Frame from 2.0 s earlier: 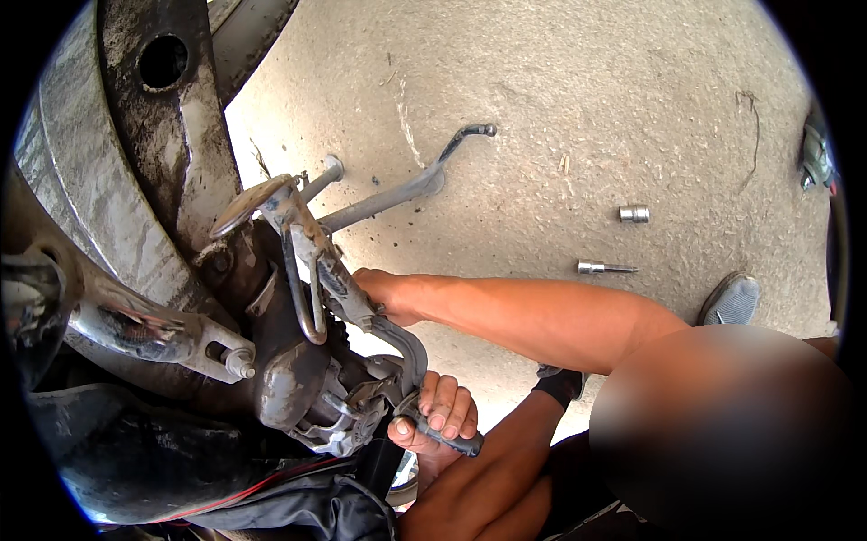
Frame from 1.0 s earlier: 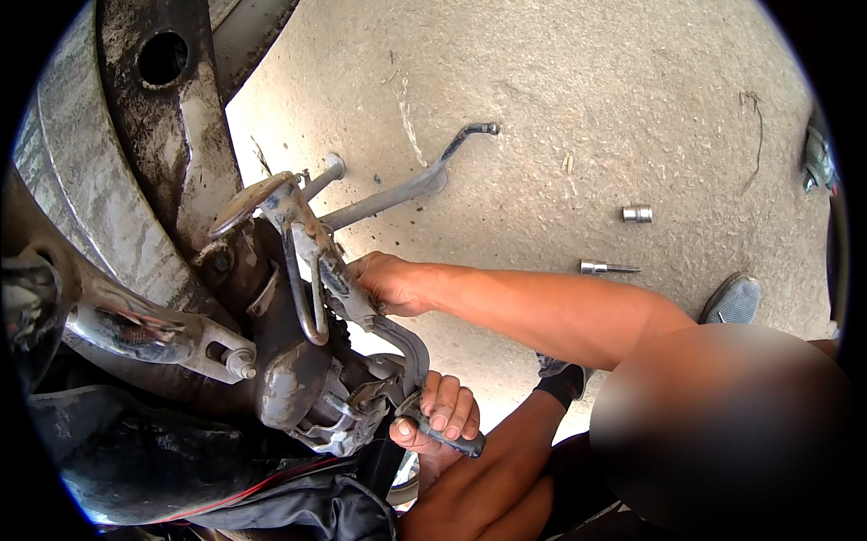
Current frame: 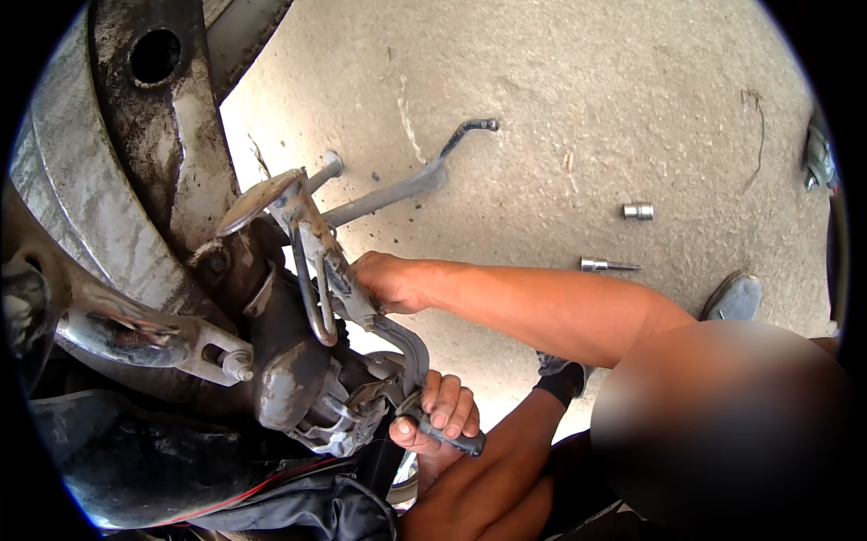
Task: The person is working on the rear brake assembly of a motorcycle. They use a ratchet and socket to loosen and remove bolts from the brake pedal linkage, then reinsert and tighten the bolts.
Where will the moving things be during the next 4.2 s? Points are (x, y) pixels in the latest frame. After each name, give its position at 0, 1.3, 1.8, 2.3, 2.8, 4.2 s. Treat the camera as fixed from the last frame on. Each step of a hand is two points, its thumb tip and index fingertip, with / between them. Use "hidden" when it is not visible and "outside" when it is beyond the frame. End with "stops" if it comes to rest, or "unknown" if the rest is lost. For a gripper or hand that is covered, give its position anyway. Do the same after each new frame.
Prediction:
right hand: (341, 291)/(337, 296) (333, 295)/(338, 304) (323, 296)/(330, 307) (321, 297)/(332, 303) (324, 297)/(330, 307) (335, 294)/(335, 306)

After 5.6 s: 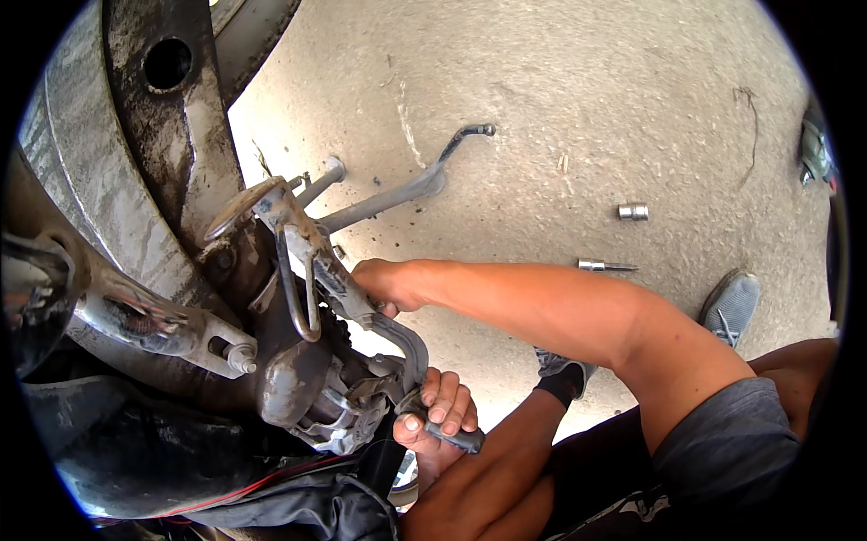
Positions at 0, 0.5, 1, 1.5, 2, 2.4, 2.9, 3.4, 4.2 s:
chrome hex bit socket: (603, 265) (603, 265) (527, 263) (447, 261) (374, 259) hidden hidden hidden (520, 277)
silver bolt with washer: hidden hidden hidden hidden (412, 213) (412, 213) hidden hidden (452, 287)
left hand: (410, 424)/(425, 404) (407, 419)/(419, 400) (405, 415)/(419, 396) (412, 414)/(426, 396) (415, 428)/(428, 408) (415, 429)/(427, 408) (414, 423)/(426, 402) (417, 418)/(428, 399) (416, 406)/(434, 387)
right hand: (340, 292)/(350, 303) (506, 254)/(498, 247) (581, 262)/(579, 257) (507, 257)/(514, 249) (384, 229)/(382, 242) (432, 258)/(436, 254) (428, 227)/(416, 206) (420, 223)/(417, 210) (453, 280)/(461, 285)

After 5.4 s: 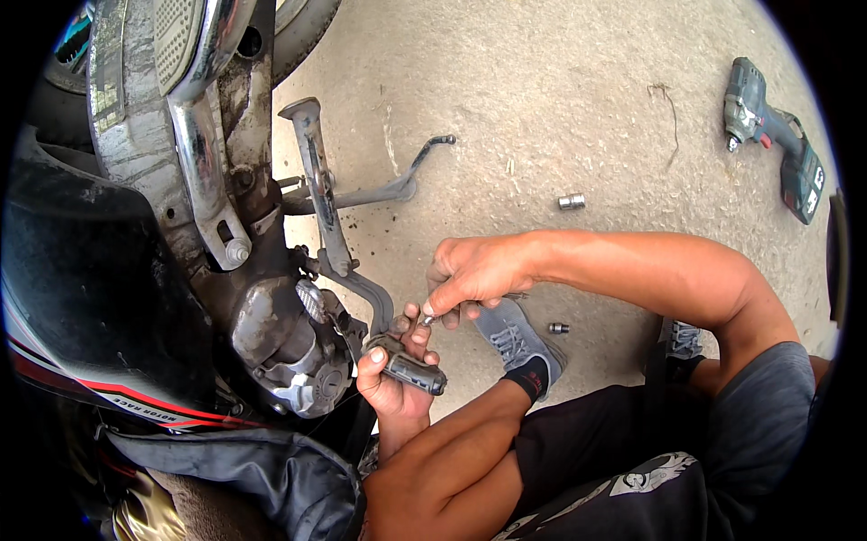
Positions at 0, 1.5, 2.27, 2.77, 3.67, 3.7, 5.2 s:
chrome hex bit socket: (509, 293) (508, 296) (453, 279) (453, 282) (436, 251) (433, 250) hidden
silver bolt with washer: (425, 321) (425, 319) (424, 321) (422, 321) hidden hidden (511, 259)
left hand: (374, 353)/(400, 323) (375, 352)/(400, 336) (374, 354)/(397, 339) (372, 354)/(395, 341) (372, 360)/(392, 348) stops
right hand: (428, 314)/(446, 316) (430, 298)/(442, 306) (451, 241)/(450, 258) (450, 249)/(449, 262) (433, 241)/(431, 243) (431, 240)/(428, 242) (512, 280)/(515, 270)

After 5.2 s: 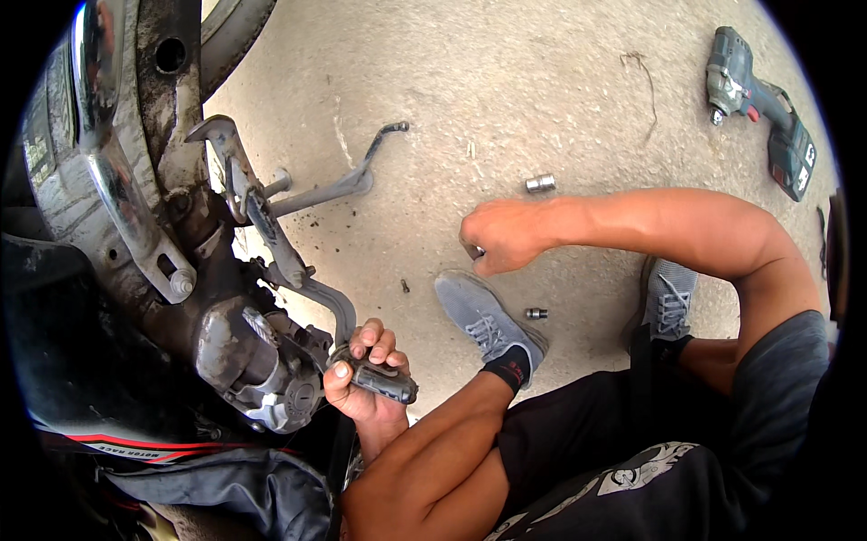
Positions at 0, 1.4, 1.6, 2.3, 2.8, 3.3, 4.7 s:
chrome hex bit socket: hidden (460, 288) (454, 277) (412, 285) (409, 284) (414, 271) (405, 273)
silver bolt with washer: (478, 250) (382, 328) (382, 326) (382, 327) (381, 324) (378, 323) (390, 312)
right hand: (482, 271)/(485, 259) (401, 260)/(408, 269) (407, 231)/(425, 242) (417, 267)/(411, 273) (419, 269)/(407, 269) (422, 280)/(408, 271) (406, 263)/(403, 270)

